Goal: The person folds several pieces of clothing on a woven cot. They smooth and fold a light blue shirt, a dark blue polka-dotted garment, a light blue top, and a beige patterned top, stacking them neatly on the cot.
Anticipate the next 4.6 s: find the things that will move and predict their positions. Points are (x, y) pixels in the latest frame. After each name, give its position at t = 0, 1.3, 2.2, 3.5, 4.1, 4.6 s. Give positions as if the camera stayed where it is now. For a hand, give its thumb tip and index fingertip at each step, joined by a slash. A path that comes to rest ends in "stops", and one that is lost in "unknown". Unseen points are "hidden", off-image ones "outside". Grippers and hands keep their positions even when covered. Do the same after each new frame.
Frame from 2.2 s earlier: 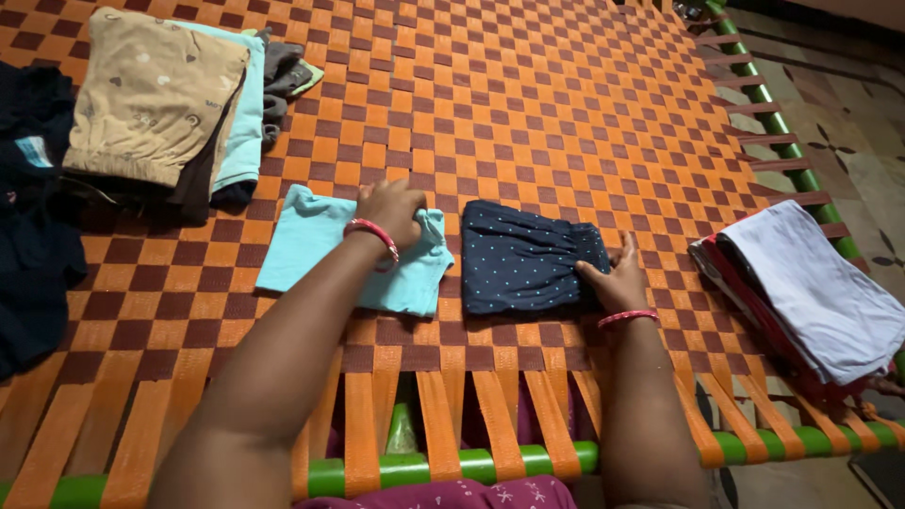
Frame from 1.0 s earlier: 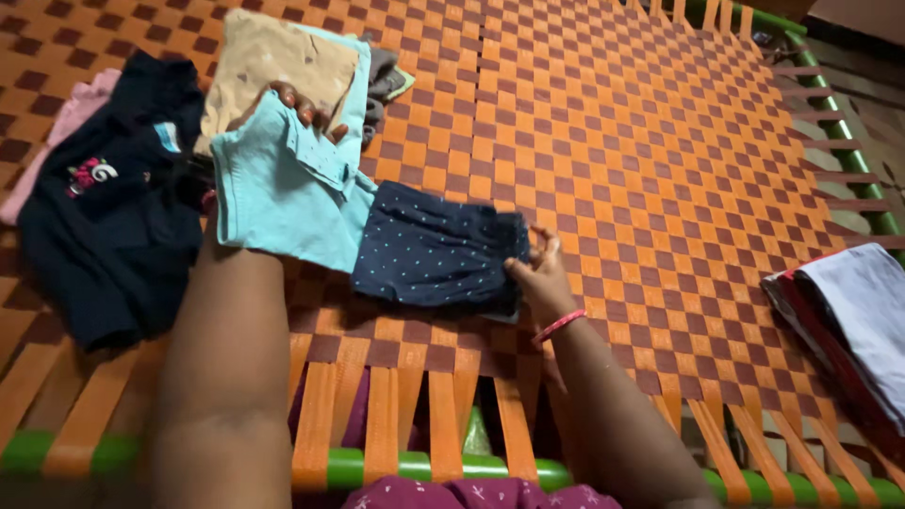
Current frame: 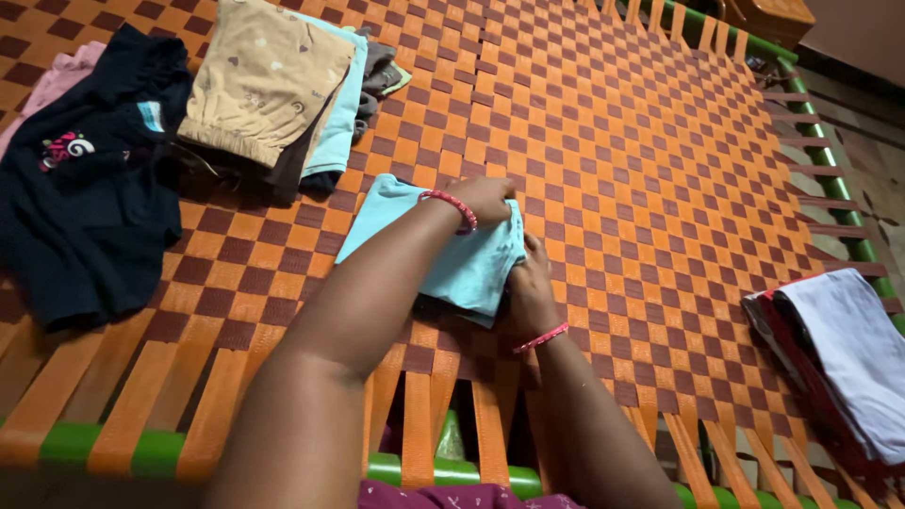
light blue folded garment: (455, 259) (428, 240) (453, 268) (476, 249) (475, 254) (532, 218)
navy polka-dot garment: (450, 311) (413, 297) (448, 335) (469, 305) (439, 313) (593, 230)
left hand: (500, 213)/(508, 200) (346, 287)/(349, 228) (462, 306)/(451, 246) (473, 285)/(461, 219) (419, 282)/(387, 276) (495, 196)/(493, 189)
right hand: (511, 267)/(502, 241) (483, 214)/(490, 201) (464, 286)/(459, 242) (470, 257)/(492, 221) (453, 329)/(457, 257) (550, 259)/(548, 231)

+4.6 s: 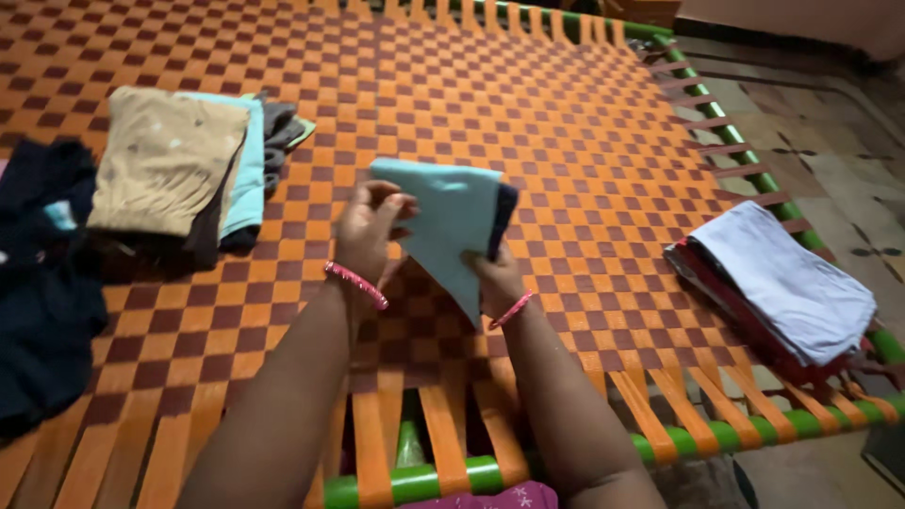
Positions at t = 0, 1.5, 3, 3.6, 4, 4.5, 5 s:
light blue folded garment: (443, 219) (647, 188) stops
navy polka-dot garment: (502, 219) (607, 198) stops
beige patterned pants: (167, 160) (167, 160) (392, 177) (433, 244) (452, 247) (516, 213) (520, 257)
dark brown pants: (201, 238) (201, 238) hidden (372, 286) (363, 247) (391, 251) (407, 259)
left hand: (399, 206)/(398, 200) (424, 279)/(402, 246) (345, 221)/(327, 198) (378, 251)/(350, 242) (397, 253)/(389, 247) (331, 223)/(330, 223) (431, 291)/(419, 254)
right hand: (466, 253)/(462, 228) (490, 241)/(504, 204) (465, 293)/(490, 238) (417, 302)/(422, 251) (406, 295)/(424, 242) (592, 201)/(580, 186) (572, 218)/(592, 199)

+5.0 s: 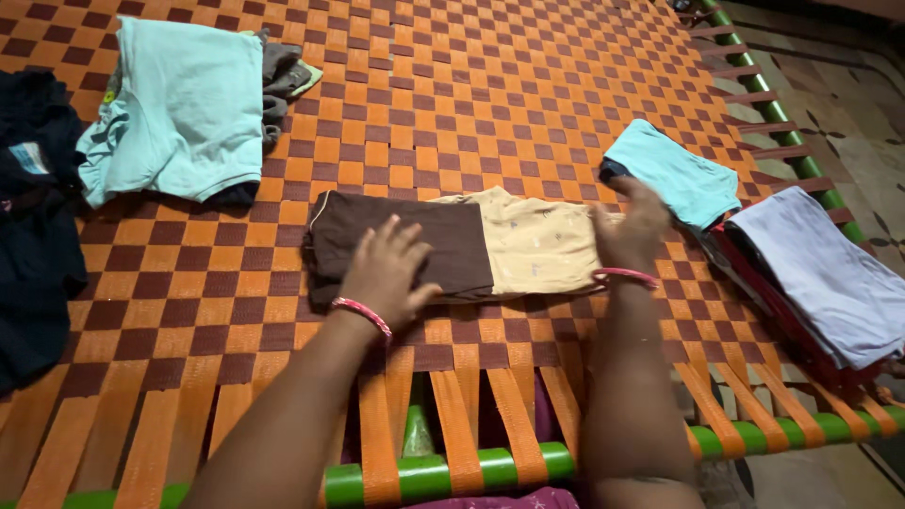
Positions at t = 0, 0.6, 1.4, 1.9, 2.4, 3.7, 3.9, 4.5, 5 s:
beige patterned pants: (530, 245) (520, 246) (485, 246) (494, 246) (432, 248) (457, 255) stops
dark brown pants: (407, 245) (366, 249) (146, 233) stops
left hand: (432, 281)/(420, 239) (415, 263)/(425, 223) (401, 257)/(396, 247) (404, 250)/(375, 208) (249, 210)/(207, 176) (411, 272)/(396, 243) (427, 295)/(395, 231) (457, 285)/(428, 231) (511, 315)/(484, 237)
right hand: (591, 206)/(615, 185) (461, 261)/(455, 252) (454, 260)/(469, 252) (468, 256)/(453, 236) (605, 258)/(631, 259) (547, 266)/(548, 250) (524, 288)/(530, 258) (531, 306)/(530, 244) (546, 295)/(571, 230)

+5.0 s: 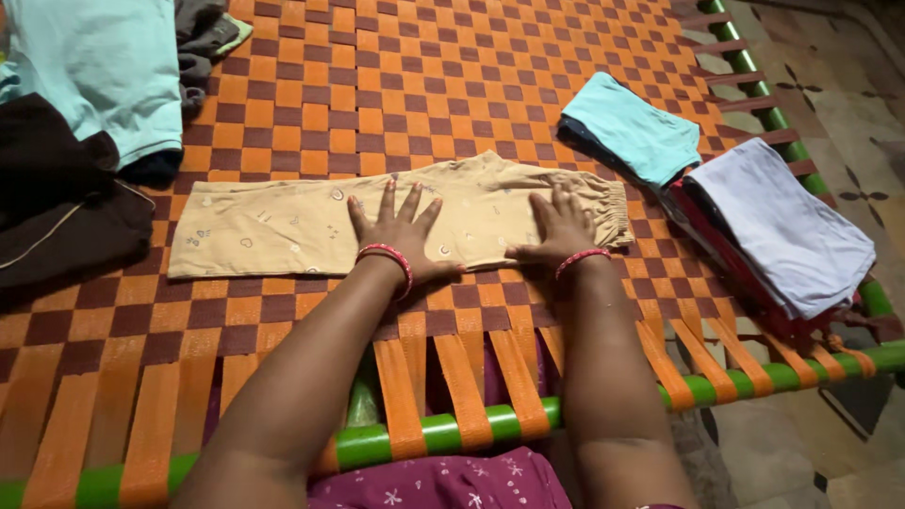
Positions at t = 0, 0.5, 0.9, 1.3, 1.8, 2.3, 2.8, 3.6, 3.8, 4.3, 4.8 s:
left hand: (464, 277)/(436, 199) (465, 278)/(434, 197) (468, 277)/(432, 199) (467, 274)/(427, 193) (464, 272)/(423, 188) (465, 272)/(424, 191) (460, 250)/(426, 191) (358, 233)/(314, 182) (285, 218)/(229, 171) (352, 241)/(313, 194) (219, 220)/(163, 207)
right hand: (503, 257)/(528, 191) (498, 222)/(511, 189) (453, 233)/(452, 194) (479, 195)/(494, 168) (543, 222)/(569, 185) (446, 227)/(445, 181) (465, 235)/(470, 195) (476, 259)/(477, 214) stops

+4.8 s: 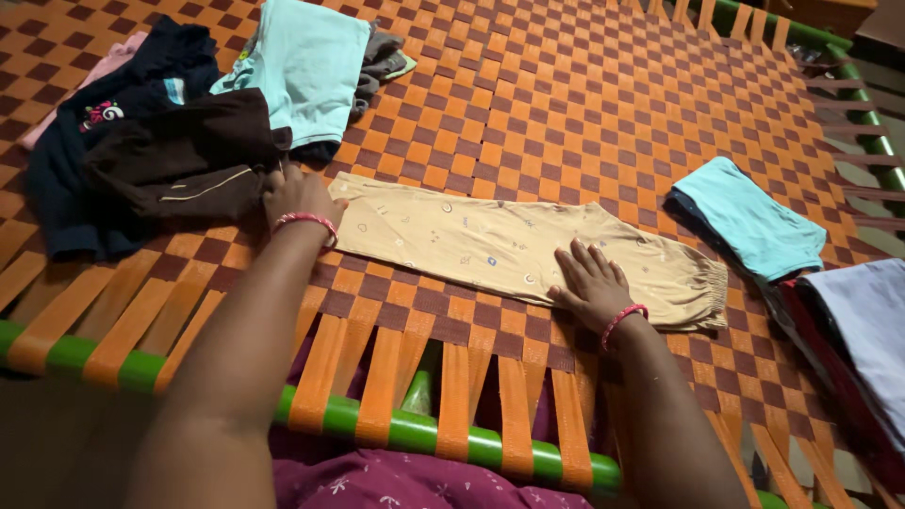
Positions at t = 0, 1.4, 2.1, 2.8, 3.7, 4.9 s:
beige patterned pants: (509, 247) (552, 245) (526, 249) (591, 259) (619, 267) (540, 244)
left hand: (345, 204)/(308, 184) (481, 247)/(468, 197) (406, 201)/(391, 204) (602, 229)/(613, 207) (619, 311)/(615, 251) (311, 172)/(251, 116)
right hand: (551, 292)/(561, 251) (535, 256)/(550, 259) (493, 275)/(504, 239) (633, 247)/(637, 218) (685, 261)/(719, 219) (545, 297)/(530, 267)

